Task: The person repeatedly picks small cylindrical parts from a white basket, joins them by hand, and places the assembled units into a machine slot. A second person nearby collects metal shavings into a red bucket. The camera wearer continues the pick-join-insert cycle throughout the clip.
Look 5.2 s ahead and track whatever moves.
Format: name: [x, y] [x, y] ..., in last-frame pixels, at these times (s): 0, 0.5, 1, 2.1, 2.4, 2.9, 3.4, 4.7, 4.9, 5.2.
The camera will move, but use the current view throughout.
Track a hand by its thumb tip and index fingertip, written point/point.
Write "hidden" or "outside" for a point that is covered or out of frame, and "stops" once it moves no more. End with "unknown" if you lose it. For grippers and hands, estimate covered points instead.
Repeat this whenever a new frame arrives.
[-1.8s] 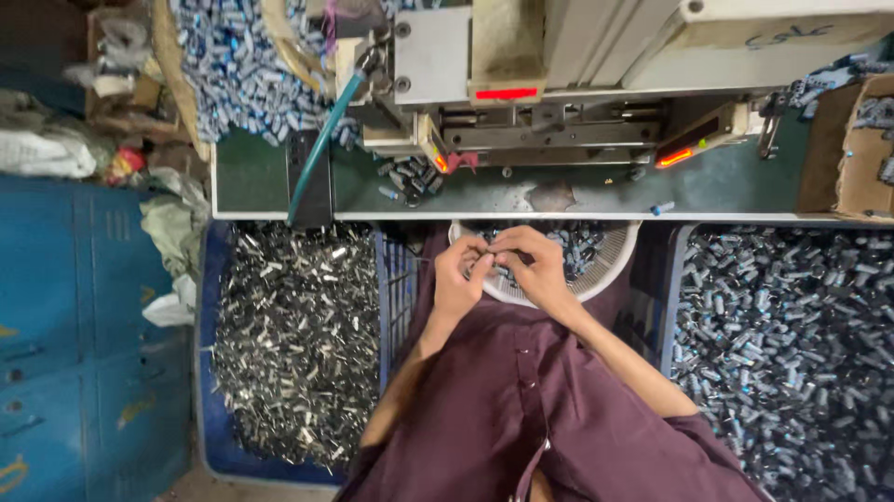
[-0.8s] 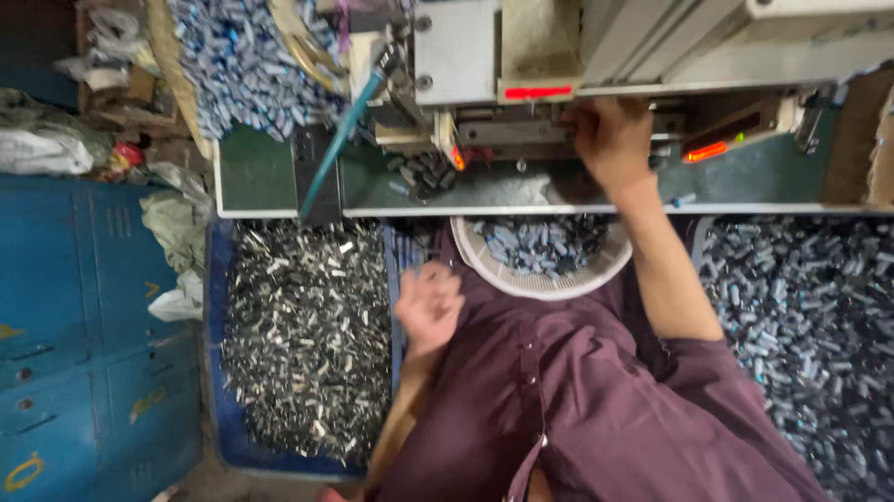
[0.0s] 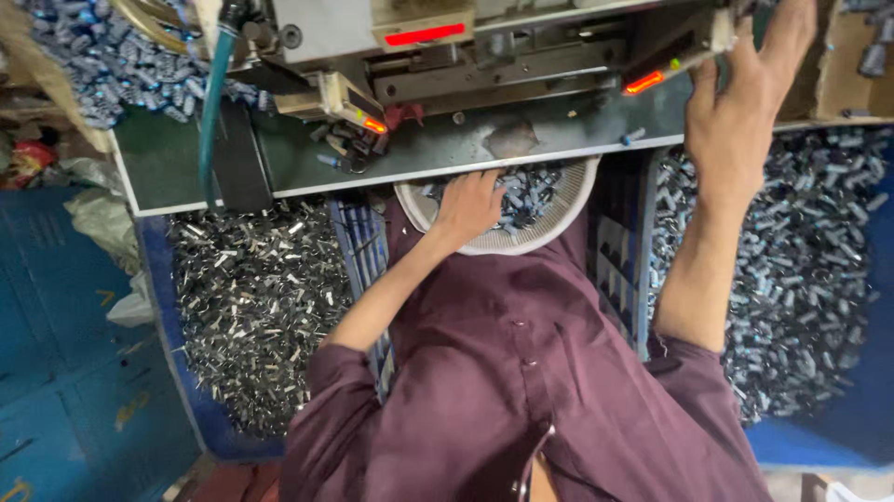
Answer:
small blue cylindrical part: hidden hidden hidden [513, 199] [546, 166] hidden hidden hidden hidden hidden
small blue cylindrical part: hidden hidden hidden hidden hidden hidden [490, 204] [495, 191] [492, 192] [512, 164]
left hand: [509, 184]/[505, 164] [518, 181]/[516, 165] [497, 174]/[494, 162] [501, 213]/[494, 199] [480, 207]/[478, 201] [451, 195]/[465, 211] [472, 203]/[467, 193] [479, 198]/[472, 186] [468, 202]/[471, 193] [391, 231]/[394, 215]
right hand: [706, 72]/[736, 26] [538, 191]/[545, 173] [498, 162]/[501, 135] [511, 205]/[521, 189] [547, 164]/[558, 156] [520, 55]/[514, 57] [498, 213]/[501, 199] [503, 196]/[508, 182] [499, 195]/[511, 183] [509, 166]/[534, 148]

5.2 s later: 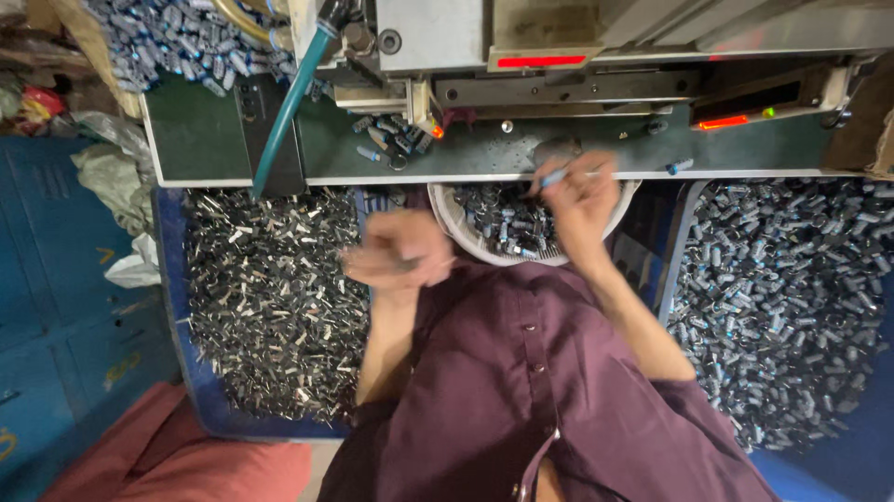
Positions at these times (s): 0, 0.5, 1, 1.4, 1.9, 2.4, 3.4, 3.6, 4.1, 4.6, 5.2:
small blue cylindrical part: hidden hidden hidden hidden [522, 215] [570, 184] hidden hidden hidden hidden hidden
small blue cylindrical part: hidden hidden hidden hidden hidden hidden hidden hidden hidden [510, 214] [557, 195]
left hand: [426, 232]/[431, 216] [505, 209]/[503, 205] [511, 195]/[502, 177] [505, 195]/[513, 182] [506, 232]/[504, 216] [506, 221]/[503, 213] [501, 198]/[495, 185] [501, 200]/[495, 187] [496, 208]/[493, 201] [510, 225]/[500, 207] [503, 233]/[500, 220]
right hand: [550, 178]/[578, 164] [591, 69]/[571, 61] [798, 105]/[818, 78] [755, 188]/[744, 184] [525, 217]/[520, 204] [575, 181]/[589, 183] unknown

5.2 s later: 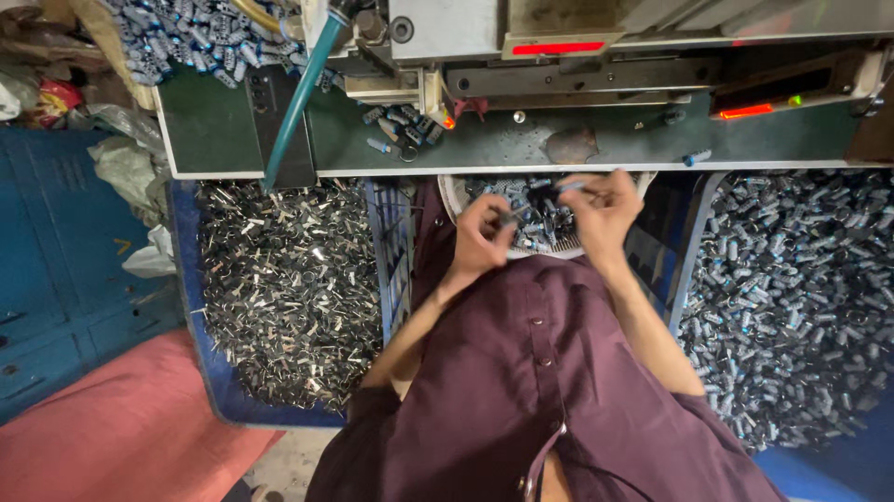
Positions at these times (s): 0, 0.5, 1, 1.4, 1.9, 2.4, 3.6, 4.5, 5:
small blue cylindrical part: [570, 187] [575, 183] [537, 205] [539, 205] [602, 115] hidden hidden hidden hidden
small blue cylindrical part: hidden hidden hidden hidden hidden hidden [521, 206] [570, 107] hidden
left hand: [514, 226]/[511, 213] [495, 218]/[503, 228] [518, 215]/[511, 212] [526, 215]/[529, 202] [521, 212]/[521, 204] [532, 210]/[531, 198] [511, 206]/[509, 198] [511, 216]/[523, 217] [485, 202]/[495, 208]
right hand: [562, 184]/[589, 182] [562, 195]/[578, 169] [546, 209]/[544, 191] [541, 207]/[548, 195] [605, 117]/[625, 111] [612, 52]/[604, 36] [517, 212]/[520, 192] [585, 100]/[595, 92] [590, 72]/[583, 49]

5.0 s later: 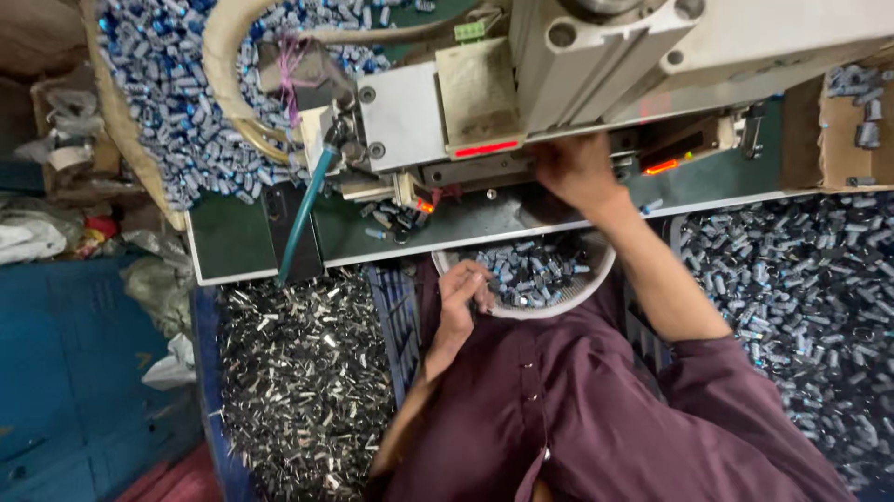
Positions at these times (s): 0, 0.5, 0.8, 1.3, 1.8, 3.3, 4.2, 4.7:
left hand: [476, 273]/[486, 278] [475, 267]/[484, 268] [472, 268]/[482, 271] [504, 283]/[497, 268] [505, 275]/[507, 266] [463, 285]/[465, 314] [494, 294]/[485, 287] [492, 284]/[495, 274]
right hand: [544, 155]/[533, 139] [739, 150]/[756, 123] [728, 182]/[736, 152] [522, 280]/[514, 265] [524, 269]/[539, 262] unknown

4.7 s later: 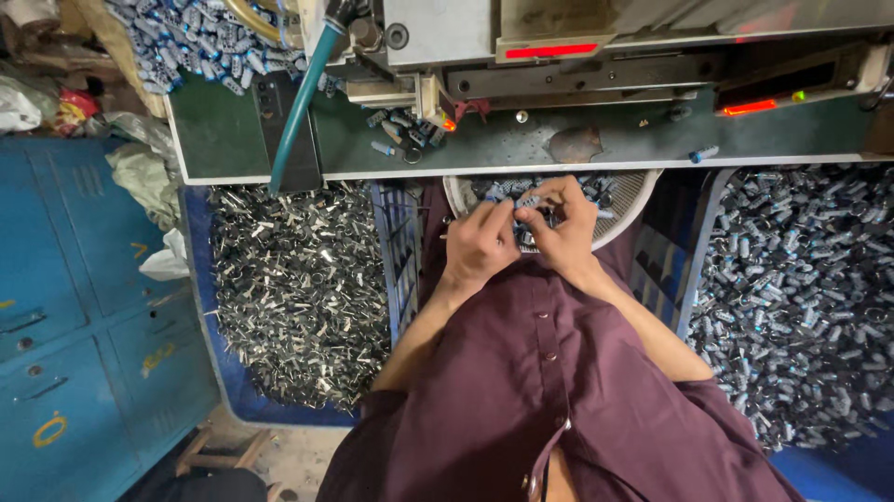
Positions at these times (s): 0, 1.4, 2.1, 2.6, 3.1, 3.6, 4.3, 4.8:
small blue cylindrical part: hidden hidden hidden hidden [538, 201] [617, 141] hidden hidden
bunch of thin black and metal inserts: hidden hidden hidden [502, 214] [499, 217] [496, 219] [500, 227] [513, 240]
left hand: [505, 215]/[510, 205] [492, 222]/[490, 241] [500, 249]/[494, 255] [525, 222]/[519, 201] [516, 221]/[521, 204] [515, 216]/[505, 210] [502, 210]/[502, 229] [495, 224]/[497, 243]

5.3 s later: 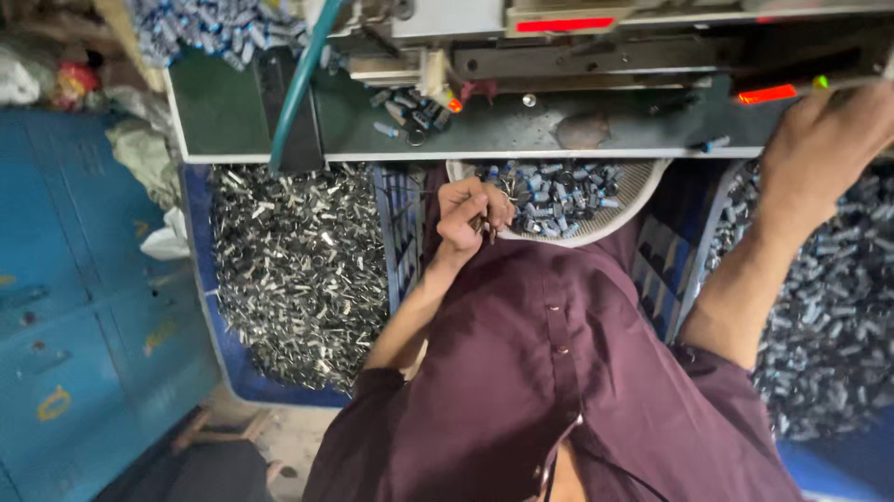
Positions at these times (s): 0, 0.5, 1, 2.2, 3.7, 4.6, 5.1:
small blue cylindrical part: hidden hidden hidden hidden [546, 192] [618, 133] hidden
bunch of thin black and metal inserts: [485, 224] [488, 236] [507, 211] [506, 226] [521, 222] [516, 214] [510, 228]
left hand: [477, 198]/[480, 215] [475, 206]/[480, 222] [524, 205]/[524, 191] [530, 187]/[520, 181] [535, 199]/[521, 193] [535, 215]/[529, 211] [529, 201]/[520, 213]

